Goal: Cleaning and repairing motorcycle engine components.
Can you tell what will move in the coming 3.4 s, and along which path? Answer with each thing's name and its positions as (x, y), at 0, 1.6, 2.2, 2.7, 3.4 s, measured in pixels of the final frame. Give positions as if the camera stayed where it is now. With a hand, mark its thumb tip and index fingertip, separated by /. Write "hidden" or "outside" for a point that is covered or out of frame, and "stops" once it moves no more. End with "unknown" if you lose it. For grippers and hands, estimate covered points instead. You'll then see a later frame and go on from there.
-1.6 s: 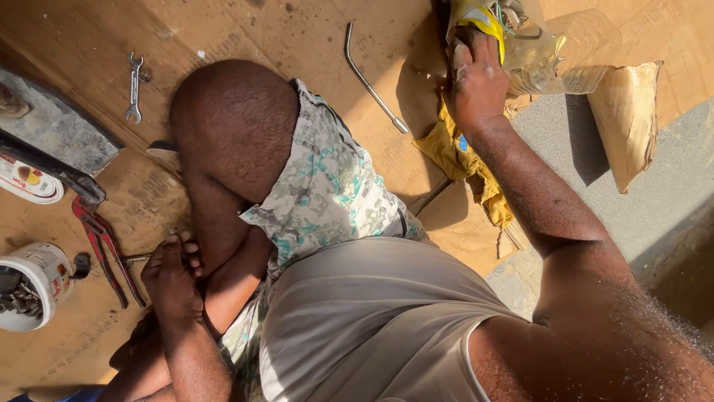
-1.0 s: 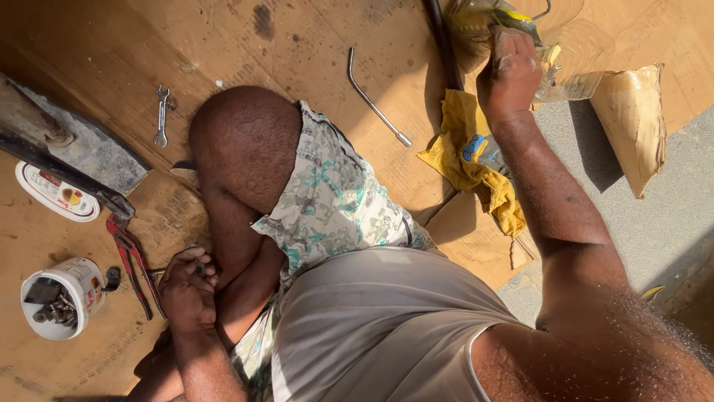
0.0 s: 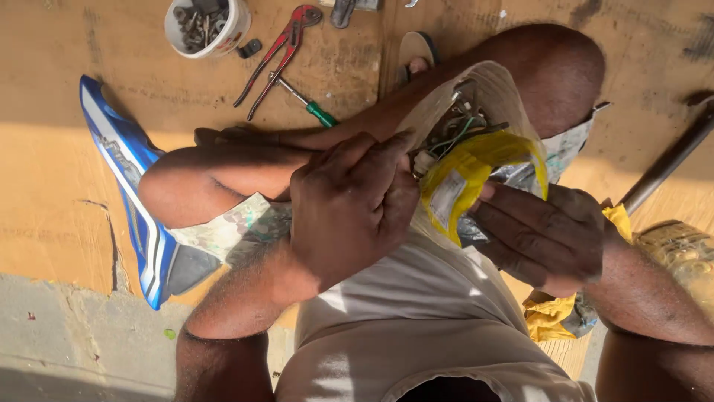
clear plastic container of small parts: (469, 134) (356, 84) (345, 78) (352, 86) (326, 97)
left hand: (403, 171)/(408, 132) (321, 80)/(313, 77) (328, 97)/(325, 104) (324, 86)/(317, 102) (326, 104)/(321, 104)

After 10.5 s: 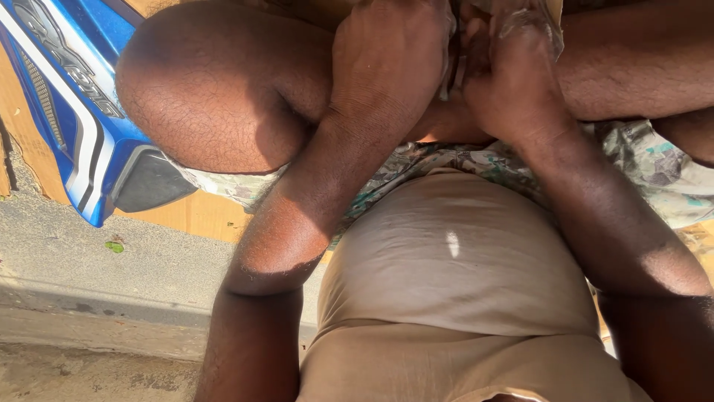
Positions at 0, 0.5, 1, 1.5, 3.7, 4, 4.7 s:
clear plastic container of small parts: (502, 22) (508, 6) (514, 11) (480, 19) (536, 6) stops
left hand: (437, 11)/(424, 17) (439, 22)/(429, 10) (436, 19)/(431, 21) outside/(436, 5) unknown
right hand: (476, 37)/(474, 34) (473, 3)/(474, 9) outside outside outside outside outside

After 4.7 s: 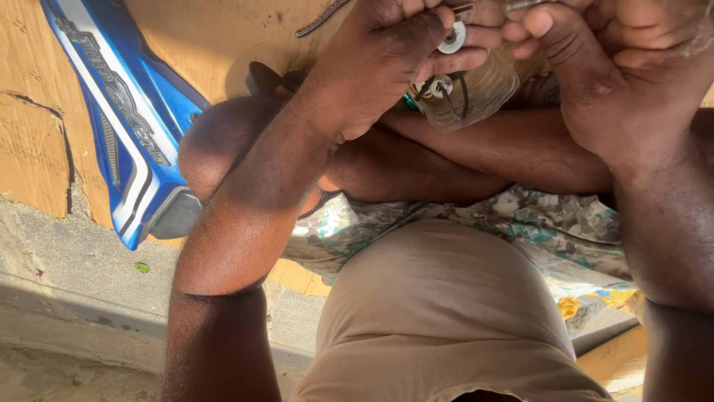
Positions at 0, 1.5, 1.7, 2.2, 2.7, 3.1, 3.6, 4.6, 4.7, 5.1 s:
metal bolt: (522, 4) (489, 31) (490, 30) (491, 27) (499, 28) (497, 33) (506, 44) (506, 58) (502, 65) (510, 46)
flat silver washer: (452, 38) (448, 61) (449, 60) (452, 60) (457, 66) (461, 72) (464, 77) (456, 88) (455, 90) (451, 94)
small metal nut: (462, 9) (475, 23) (476, 22) (477, 21) (490, 23) (482, 30) (486, 42) (495, 54) (490, 62) (477, 46)
left hand: (449, 12)/(471, 22) (468, 35)/outside (468, 37)/outside (470, 34)/outside (480, 37)/outside (480, 46)/outside (455, 63)/(504, 20) (501, 80)/(519, 36) (500, 79)/(510, 50) (483, 62)/(500, 29)
right hand: (535, 30)/(525, 20) (519, 53)/(527, 47) (511, 50)/(519, 46) (513, 42)/(520, 34) (512, 36)/(501, 43) (525, 29)/(518, 44) (524, 34)/(525, 54) (537, 36)/(504, 91) (532, 37)/(506, 90) (525, 66)/(535, 36)

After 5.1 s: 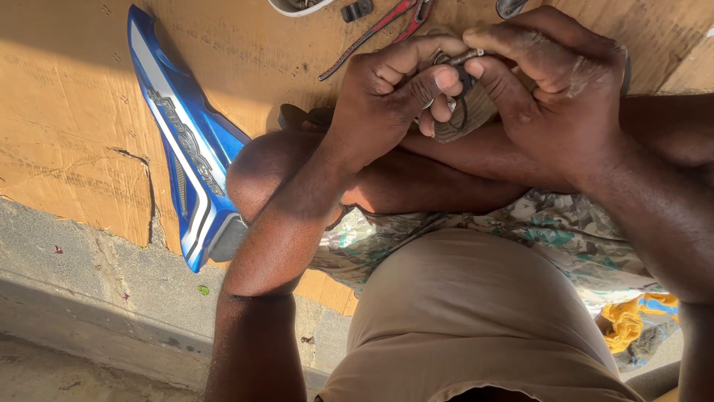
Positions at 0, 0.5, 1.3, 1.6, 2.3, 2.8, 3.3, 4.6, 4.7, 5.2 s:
clear plastic container of small parts: (462, 95) (462, 95) (462, 95) (462, 95) (462, 95) (462, 95) (462, 95) (454, 92) (458, 90) (448, 78)
metal bolt: (467, 56) (478, 56) (461, 66) (458, 68) (463, 69) (465, 59) (460, 59) hidden hidden hidden
left hand: (447, 72)/(464, 42) (441, 67)/(466, 49) (437, 69)/(460, 49) (436, 74)/(463, 48) (427, 83)/(459, 44) (438, 67)/(462, 56) (434, 67)/(463, 39) (392, 70)/(387, 65) (392, 70)/(389, 66) (400, 67)/(386, 70)
right hand: (486, 70)/(485, 44) (500, 65)/(501, 54) (474, 80)/(483, 64) (469, 82)/(482, 74) (484, 60)/(473, 101) (484, 62)/(471, 95) (477, 66)/(478, 51) (478, 77)/(463, 70) (506, 60)/(480, 58) (442, 109)/(431, 83)

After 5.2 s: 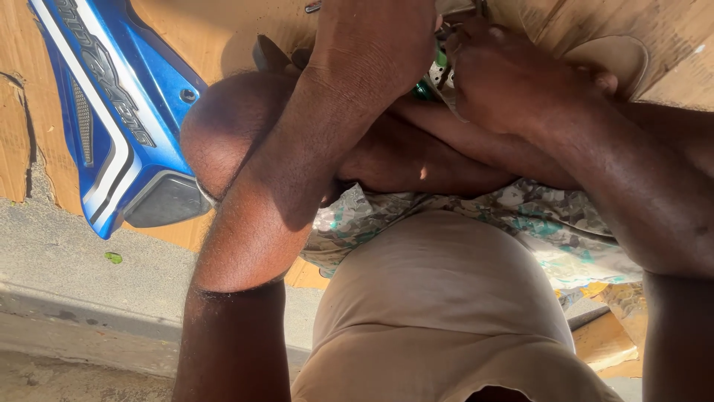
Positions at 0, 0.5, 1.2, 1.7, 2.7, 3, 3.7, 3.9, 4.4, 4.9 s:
clear plastic container of small parts: (469, 39) (457, 33) (486, 25) (482, 23) (488, 28) (497, 5) (482, 19) (490, 18) (472, 26) (461, 33)
left hand: (425, 14)/(406, 15) (420, 16)/(402, 1) (440, 22)/outside (436, 22)/outside (436, 19)/(409, 10) (409, 8)/(388, 12) (409, 4)/outside (407, 24)/(401, 3) (416, 39)/(404, 20) (419, 11)/(422, 5)
right hand: (466, 75)/(456, 41) (442, 87)/(446, 53) (420, 93)/(440, 48) (419, 92)/(438, 49) (510, 127)/(504, 100) (528, 93)/(518, 72) (552, 65)/(557, 16) (533, 50)/(563, 19) (545, 26)/outside outside

